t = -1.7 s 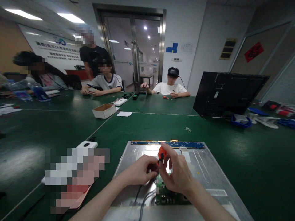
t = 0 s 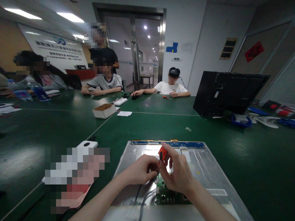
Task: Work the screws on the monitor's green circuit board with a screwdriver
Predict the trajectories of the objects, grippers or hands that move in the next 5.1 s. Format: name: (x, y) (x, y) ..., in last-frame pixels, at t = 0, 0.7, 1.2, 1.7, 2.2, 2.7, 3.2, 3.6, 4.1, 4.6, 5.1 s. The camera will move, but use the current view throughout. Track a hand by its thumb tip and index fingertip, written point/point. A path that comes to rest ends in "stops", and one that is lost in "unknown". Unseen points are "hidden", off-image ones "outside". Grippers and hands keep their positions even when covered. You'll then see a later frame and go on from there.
right hand: (163, 162)/(161, 145) (162, 162)/(160, 145) (160, 160)/(161, 145) (161, 162)/(160, 144) (160, 161)/(160, 147) (163, 159)/(160, 145) (151, 152)/(164, 159) (156, 159)/(162, 160) (158, 158)/(164, 158) (160, 155)/(163, 153) (161, 158)/(160, 150)

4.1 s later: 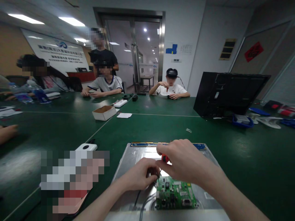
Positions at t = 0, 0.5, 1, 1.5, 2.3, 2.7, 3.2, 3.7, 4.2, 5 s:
right hand: (158, 161)/(164, 161) (160, 158)/(163, 155) (161, 161)/(160, 153) (161, 162)/(157, 154) (156, 159)/(163, 159) (159, 160)/(161, 157) (159, 163)/(161, 157) (156, 164)/(160, 160) (157, 159)/(163, 158) (159, 160)/(161, 157)

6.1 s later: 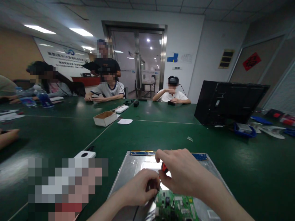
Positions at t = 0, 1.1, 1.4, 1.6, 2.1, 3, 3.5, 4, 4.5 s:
right hand: (162, 173)/(158, 166) (157, 172)/(162, 168) (162, 173)/(160, 167) (157, 172)/(162, 169) (157, 170)/(163, 171) (157, 174)/(160, 169) stops

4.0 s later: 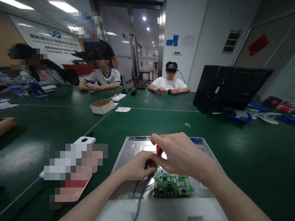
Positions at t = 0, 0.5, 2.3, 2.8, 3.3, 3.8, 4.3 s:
right hand: (154, 155)/(156, 149) (154, 153)/(157, 148) (160, 150)/(158, 147) (157, 154)/(154, 148) (155, 154)/(156, 150) (155, 153)/(156, 150) (158, 151)/(156, 148)

